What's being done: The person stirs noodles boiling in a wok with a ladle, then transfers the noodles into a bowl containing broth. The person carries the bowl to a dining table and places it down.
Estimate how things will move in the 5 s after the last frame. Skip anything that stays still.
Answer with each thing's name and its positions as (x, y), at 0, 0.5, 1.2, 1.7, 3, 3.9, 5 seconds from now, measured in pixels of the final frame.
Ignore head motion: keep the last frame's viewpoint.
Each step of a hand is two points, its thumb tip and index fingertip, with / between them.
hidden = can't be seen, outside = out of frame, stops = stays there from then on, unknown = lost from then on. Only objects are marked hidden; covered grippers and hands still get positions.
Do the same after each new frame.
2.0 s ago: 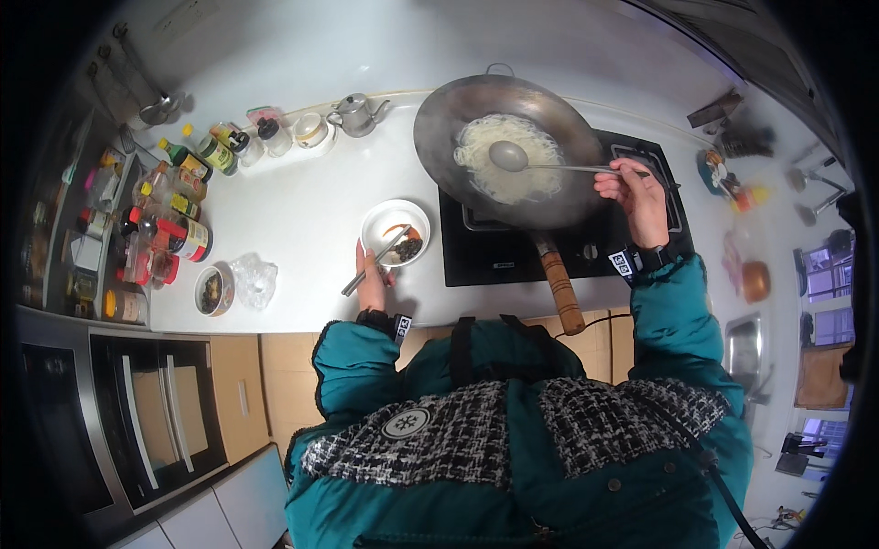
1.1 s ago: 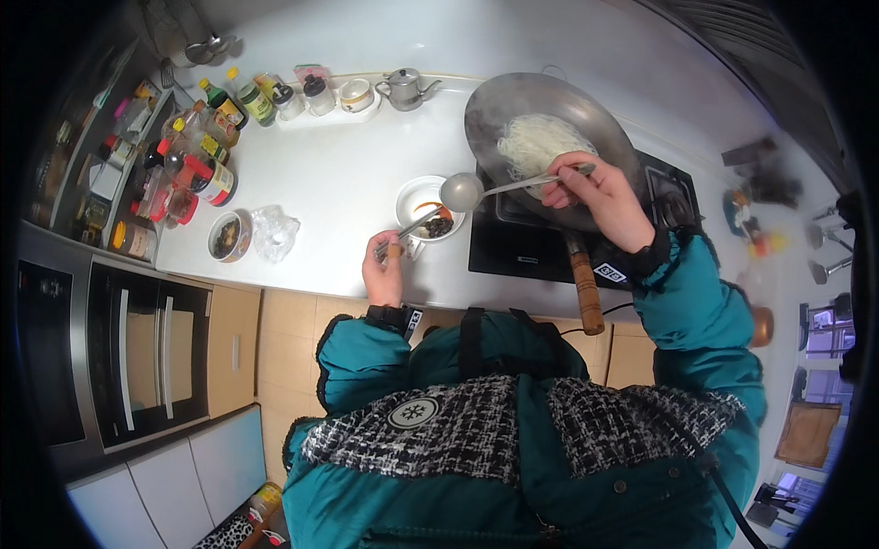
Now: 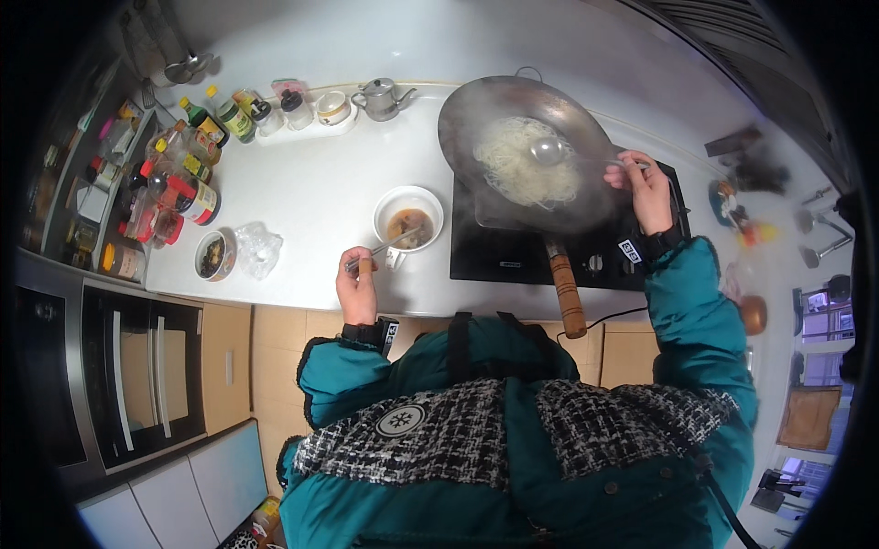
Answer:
long metal ladle: (580, 159) (586, 175) (566, 166) (523, 168) (523, 150) (582, 185) (518, 180)
right hand: (628, 157)/(617, 154) (624, 172)/(616, 171) (641, 165)/(628, 163) (618, 156)/(602, 155) (609, 168)/(592, 160) (637, 182)/(625, 180) (610, 160)/(593, 160)

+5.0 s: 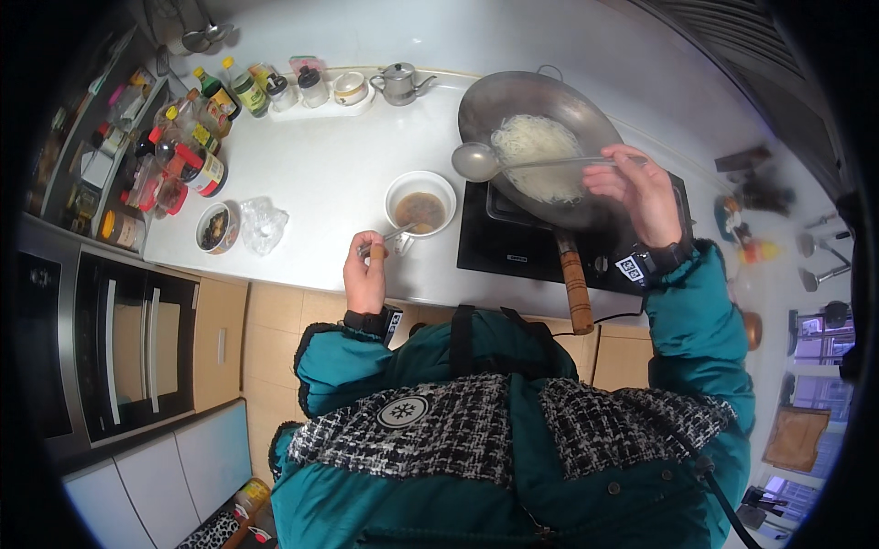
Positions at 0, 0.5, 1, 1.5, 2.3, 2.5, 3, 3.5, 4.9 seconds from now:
long metal ladle: (527, 165) (489, 179) (508, 150) (608, 175) (599, 175) (594, 169) (544, 169) (504, 177) (631, 237)
right hand: (621, 153)/(604, 152) (547, 175)/(530, 172) (594, 173)/(574, 166) (648, 175)/(639, 171) (662, 184)/(648, 180) (664, 181)/(649, 176) (637, 164)/(617, 162) (555, 189)/(537, 183) (651, 279)/(644, 271)

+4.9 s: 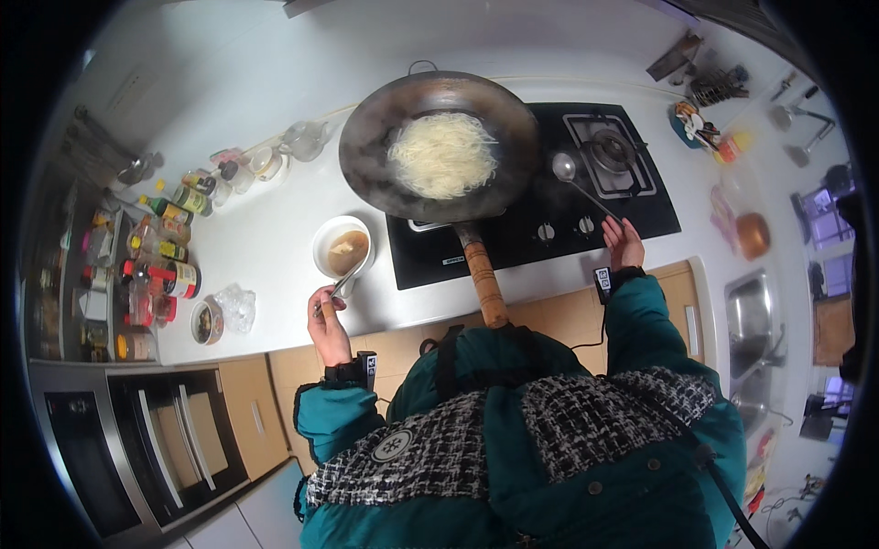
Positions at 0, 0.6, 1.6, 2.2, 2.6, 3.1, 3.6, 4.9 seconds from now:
long metal ladle: (584, 191) (575, 189) (560, 195) (560, 195) (560, 195) (560, 195) (560, 195) hidden
pair of metal chopsticks: (339, 283) (343, 287) (357, 288) (373, 277) (372, 280) (501, 265) (526, 155) (502, 128)
left hand: (324, 295)/(333, 290) (339, 295)/(330, 278) (363, 300)/(365, 272) (341, 294)/(343, 284) (354, 271)/(365, 285) (353, 267)/(353, 284) (349, 275)/(351, 292) (333, 296)/(345, 298)
right hand: (628, 225)/(620, 218) (607, 239)/(604, 235) (370, 309)/(363, 281) (384, 282)/(386, 291) (393, 292)/(387, 302) (581, 301)/(554, 305) (570, 137)/(559, 142) (492, 94)/(509, 113)

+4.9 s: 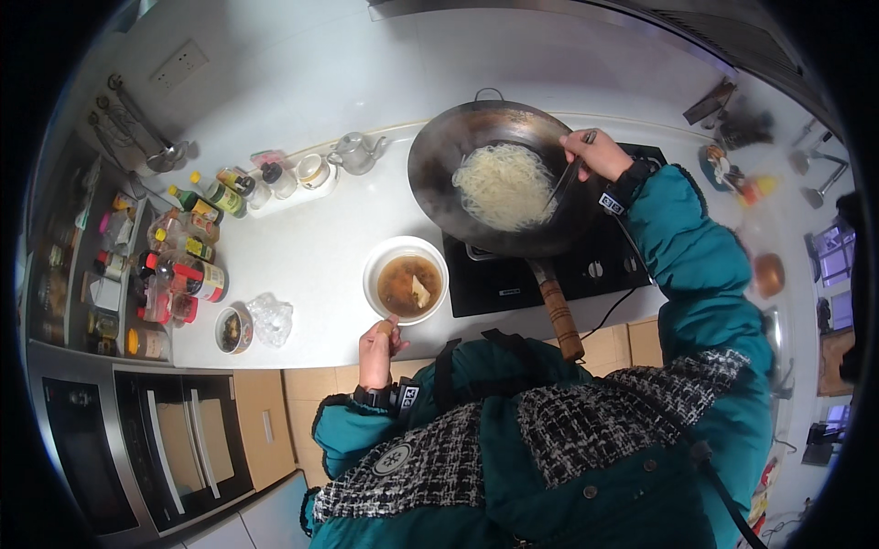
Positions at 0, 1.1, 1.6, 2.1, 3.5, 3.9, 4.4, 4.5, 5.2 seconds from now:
pair of metal chopsticks: (566, 173) (536, 175) (526, 174) (519, 183) (466, 246) (474, 272) (521, 190) (515, 183) (485, 192)
white bowl with handle: (405, 280) (406, 286) (405, 280) (417, 272) (438, 264) stops
boiled white noodles: (504, 187) (503, 188) (497, 186) (491, 191) (452, 224) (451, 236) (445, 236) (448, 235) (455, 236)
left hand: (387, 322)/(399, 326) (391, 323)/(396, 344) (390, 319)/(398, 336) (403, 306)/(409, 322) (424, 289)/(428, 307) stops
right hand: (560, 139)/(573, 159) (536, 150)/(541, 161) (531, 143)/(537, 165) (530, 148)/(532, 168) (475, 204)/(486, 235) (467, 276)/(480, 278) (525, 186)/(524, 205) (532, 169)/(533, 186) (493, 154)/(492, 168)

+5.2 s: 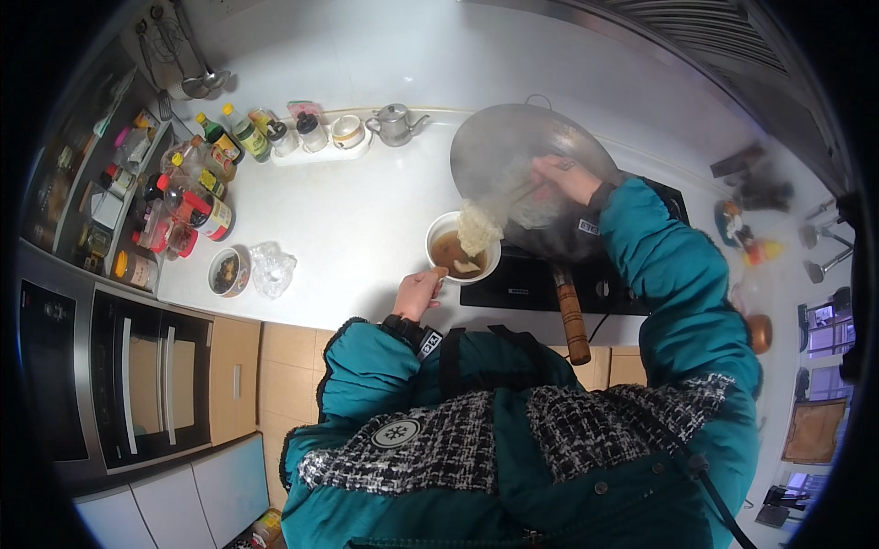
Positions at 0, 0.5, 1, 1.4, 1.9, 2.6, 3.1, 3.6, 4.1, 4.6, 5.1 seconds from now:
pair of metal chopsticks: (519, 194) (541, 189) (526, 211) (568, 179) (574, 181) (543, 183) (548, 184) (507, 235) (557, 179) (520, 178) (533, 205)
boiled white noodles: (479, 228) (481, 229) (470, 241) (469, 243) (463, 242) stops
right hand: (537, 160)/(531, 173) (570, 148)/(559, 173) (546, 174)/(539, 202) (582, 156)/(575, 176) (584, 155)/(581, 166) (563, 146)/(556, 173) (570, 147)/(560, 175) (521, 227)/(521, 237) (562, 163)/(559, 182) (522, 159)/(520, 171) (556, 173)/(556, 201)

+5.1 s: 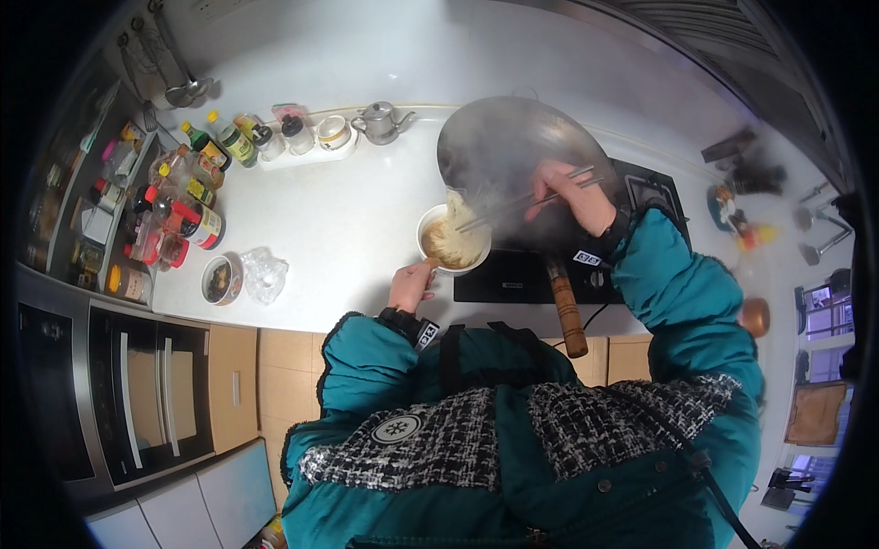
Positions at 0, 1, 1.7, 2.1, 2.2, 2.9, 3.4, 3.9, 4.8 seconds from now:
pair of metal chopsticks: (525, 202) (539, 196) (527, 214) (530, 203) (521, 184) (537, 202) (535, 196) (560, 219) (567, 229)
white bowl with handle: (453, 239) (451, 238) (452, 238) (451, 237) (451, 237) (457, 238) (461, 241) (464, 241) (477, 248)
boiled white noodles: (456, 235) (455, 233) (456, 234) (452, 234) (452, 234) (457, 238) (461, 241) (464, 241) (476, 249)
left hand: (432, 259)/(433, 275) (432, 259)/(433, 276) (430, 262)/(435, 275) (430, 261)/(432, 277) (430, 261)/(432, 278) (435, 262)/(439, 278) (440, 264)/(445, 279) (441, 268)/(449, 282) (454, 275)/(461, 291)
right hand: (548, 168)/(548, 196) (560, 167)/(552, 198) (548, 196)/(548, 220) (557, 185)/(546, 208) (543, 176)/(534, 193) (552, 194)/(551, 212) (556, 187)/(549, 203) (581, 201)/(573, 225) (593, 215)/(586, 233)

